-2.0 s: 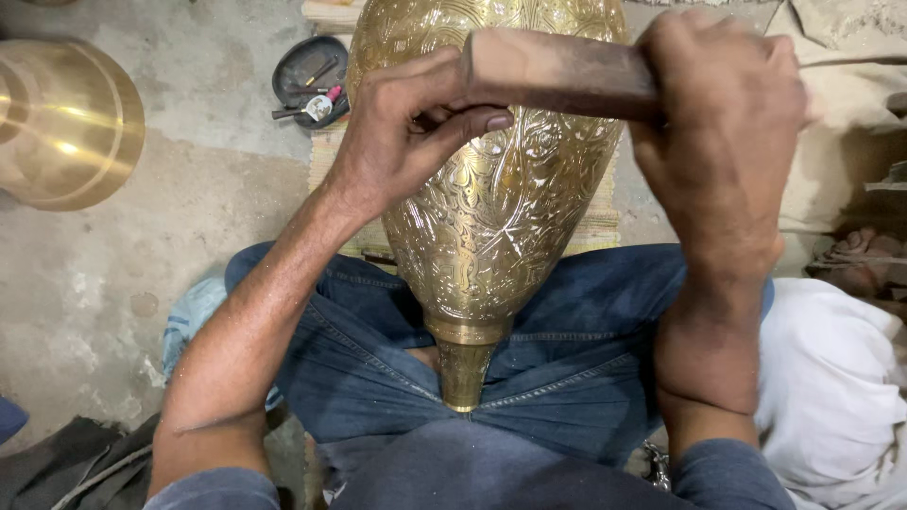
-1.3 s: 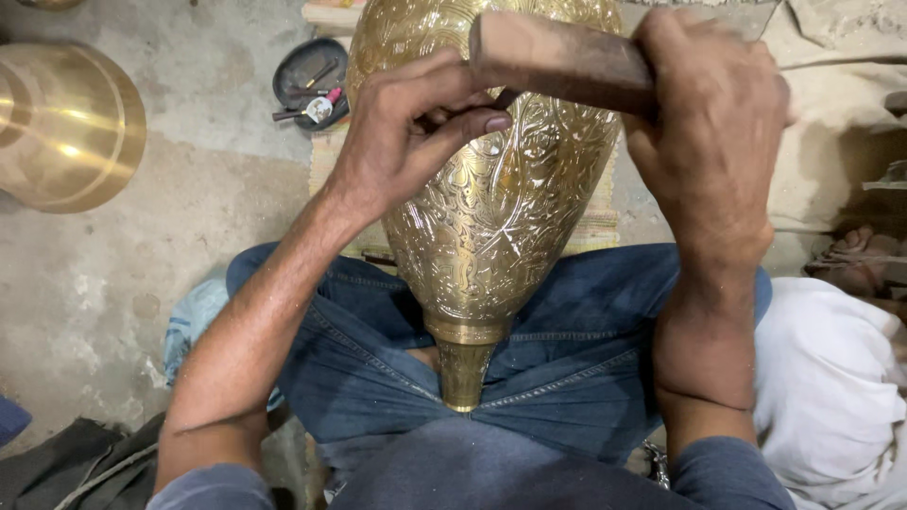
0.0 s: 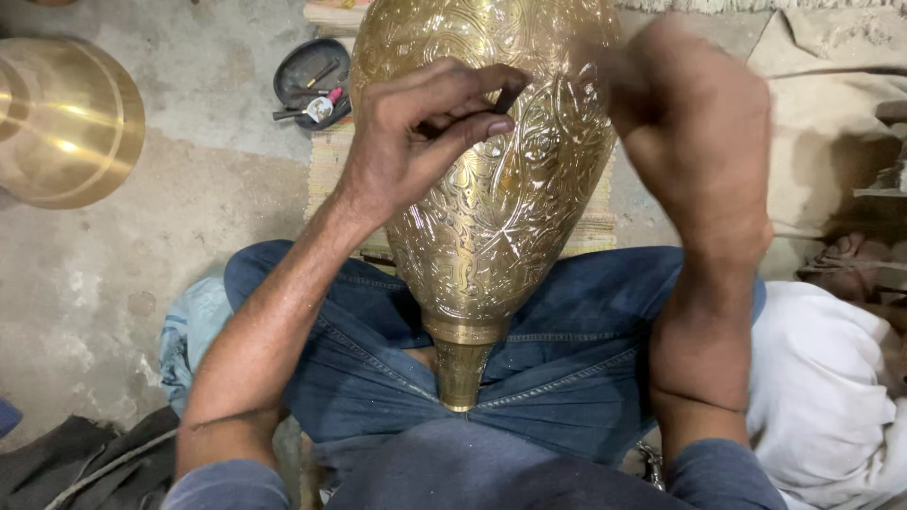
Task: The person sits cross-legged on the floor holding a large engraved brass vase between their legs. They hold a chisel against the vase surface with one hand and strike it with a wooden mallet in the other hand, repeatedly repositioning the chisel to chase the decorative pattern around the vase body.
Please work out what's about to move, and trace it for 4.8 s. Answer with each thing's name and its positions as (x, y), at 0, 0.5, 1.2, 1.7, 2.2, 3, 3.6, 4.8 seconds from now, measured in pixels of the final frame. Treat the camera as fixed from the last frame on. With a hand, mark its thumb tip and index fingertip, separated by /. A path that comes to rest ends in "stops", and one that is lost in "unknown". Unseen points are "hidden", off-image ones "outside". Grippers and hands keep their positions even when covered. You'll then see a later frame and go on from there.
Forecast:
wooden mallet stick: (645, 74) (661, 65) (638, 83) outside (647, 13) (653, 47) (668, 30) (654, 40)
left hand: (498, 122)/(501, 86) (372, 116)/(379, 95) (350, 109)/(360, 106) (519, 122)/(516, 77) (509, 124)/(500, 79) stops
right hand: (628, 77)/(643, 67) (640, 23)/(611, 59) (627, 32)/(604, 43) (645, 5)/outside (687, 21)/outside (658, 64)/(684, 17) (663, 57)/(671, 9) (612, 59)/(654, 51)

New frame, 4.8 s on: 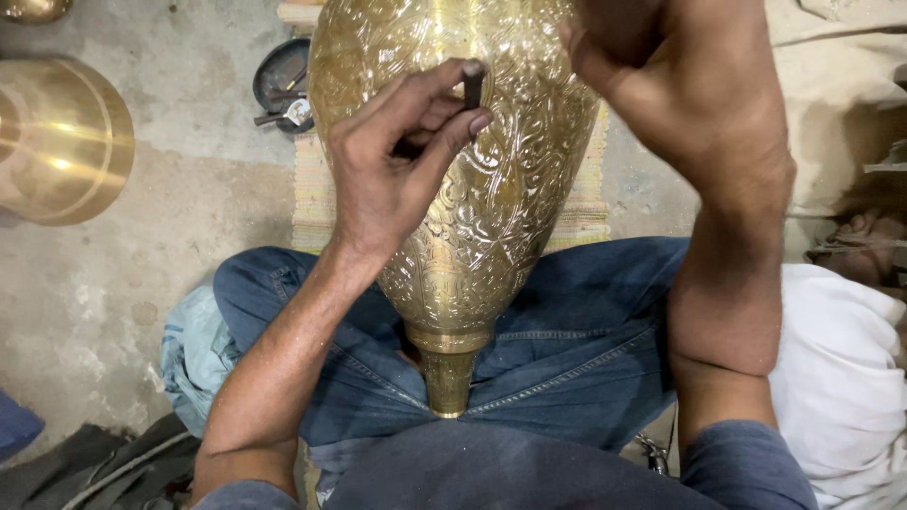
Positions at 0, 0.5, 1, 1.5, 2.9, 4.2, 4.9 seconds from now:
wooden mallet stick: (624, 21) (624, 42) (609, 43) (595, 45) (628, 4) (606, 34) (671, 38)
small dark metal chisel: (472, 89) (474, 94) (473, 93) (478, 94) (479, 97) (475, 92) (292, 114)
left hand: (475, 121)/(468, 75) (477, 122)/(465, 88) (478, 124)/(470, 85) (479, 128)/(471, 87) (476, 120)/(470, 73) (477, 126)/(467, 95) (301, 111)/(304, 97)
right hand: (582, 45)/(623, 33) (603, 43)/outside unknown

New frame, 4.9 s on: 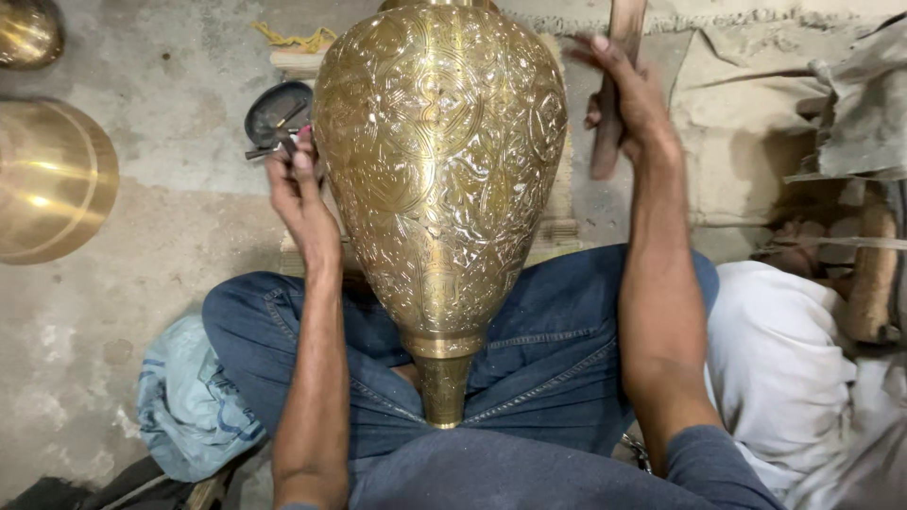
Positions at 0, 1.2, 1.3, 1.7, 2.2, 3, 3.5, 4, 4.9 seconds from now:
wooden mallet stick: (618, 78) outside outside (568, 47) (586, 24) (600, 68) (599, 72) (606, 40) (605, 35)
small dark metal chisel: (288, 144) (417, 118) (449, 111) (466, 113) stops
left hand: (297, 142)/(298, 130) (423, 137)/(407, 104) (454, 136)/(442, 97) (471, 141)/(462, 100) (471, 137)/(462, 106) (476, 136)/(467, 95) stops
right hand: (585, 28)/(572, 30) (569, 20)/outside (563, 26)/outside (562, 73)/(563, 16) (566, 38)/(588, 8) (587, 71)/(593, 53) (590, 74)/(601, 45) (595, 50)/(611, 9) (594, 61)/(600, 17)

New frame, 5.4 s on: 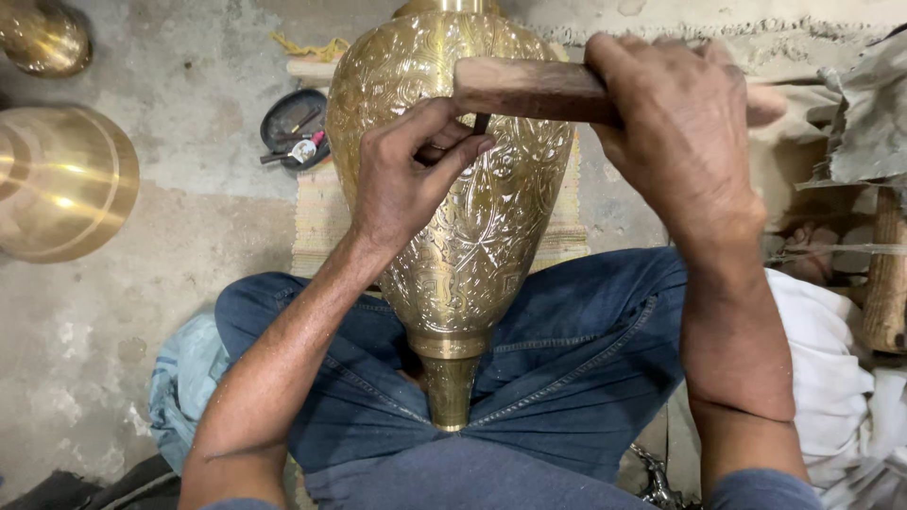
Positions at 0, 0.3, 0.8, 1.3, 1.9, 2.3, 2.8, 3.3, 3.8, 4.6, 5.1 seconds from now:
wooden mallet stick: (602, 93) (599, 94) (593, 96) (592, 79) (583, 73) (589, 32) (626, 15) (572, 52) (568, 85) (594, 18) (556, 80)
small dark metal chisel: (480, 123) (481, 121) (484, 122) (472, 107) (467, 106) (491, 104) (495, 106) stops
left hand: (484, 144)/(474, 111) (482, 145)/(478, 105) (484, 147)/(479, 115) (473, 131)/(471, 96) (475, 133)/(464, 96) (485, 135)/(484, 100) (489, 140)/(488, 109) (490, 135)/(494, 99) (493, 136)/(498, 98) stops
right hand: (587, 89)/(597, 66) (593, 83)/(608, 77) (591, 101)/(600, 80) (589, 98)/(604, 60) (578, 82)/(591, 55) (581, 52)/(597, 16) (573, 64)/(595, 33) (567, 82)/(574, 61) (560, 91)/(575, 66) (553, 86)/(570, 68) (548, 91)/(560, 66)

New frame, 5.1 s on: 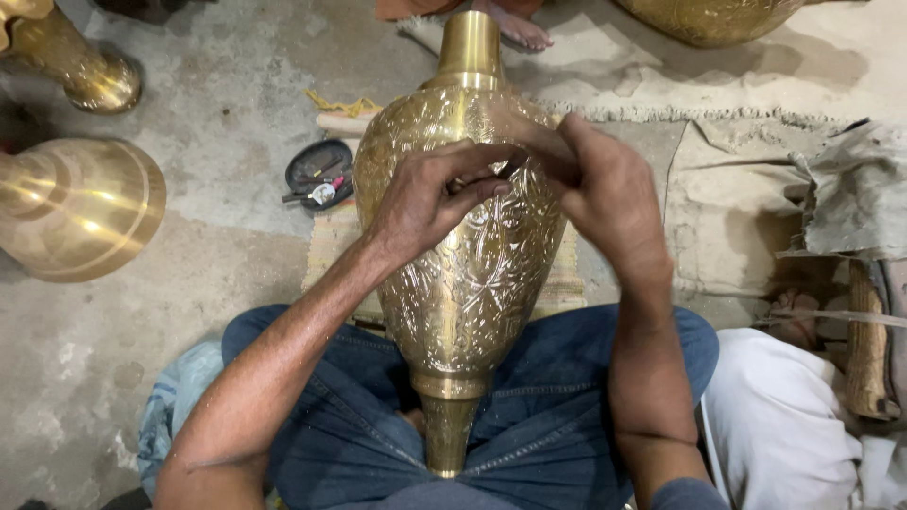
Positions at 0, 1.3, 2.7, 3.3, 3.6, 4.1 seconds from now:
wooden mallet stick: (560, 149) (569, 155) (602, 125) (582, 138) (590, 130) (572, 149)
right hand: (552, 158)/(563, 138) (564, 161)/(578, 144) (581, 152)/(592, 141) (576, 148)/(585, 145) stops

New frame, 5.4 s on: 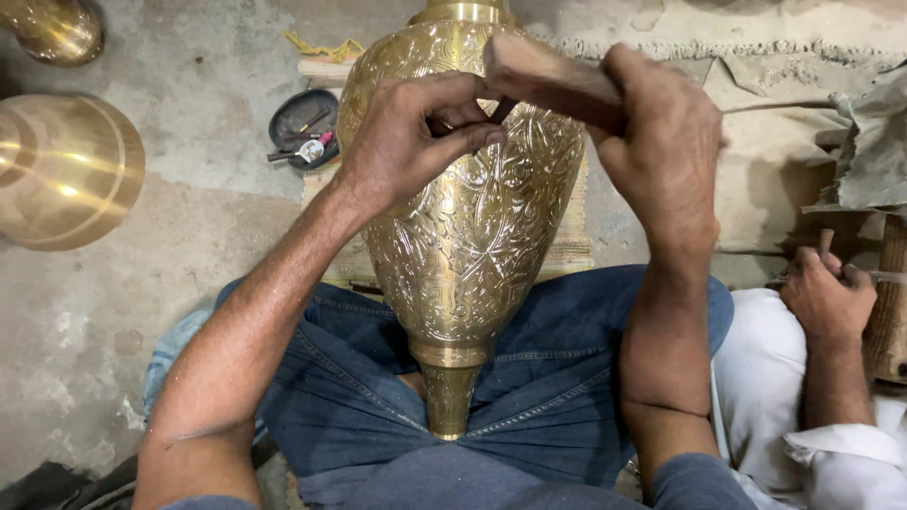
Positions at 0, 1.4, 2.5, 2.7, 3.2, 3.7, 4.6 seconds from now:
wooden mallet stick: (598, 96) (593, 98) (578, 98) (634, 57) (669, 53) (585, 101) (624, 65)
right hand: (591, 94)/(605, 86) (599, 99)/(598, 74) (584, 102)/(597, 90) (592, 94)/(608, 75) (598, 65)/(620, 56) (579, 92)/(593, 83) (589, 98)/(596, 78)

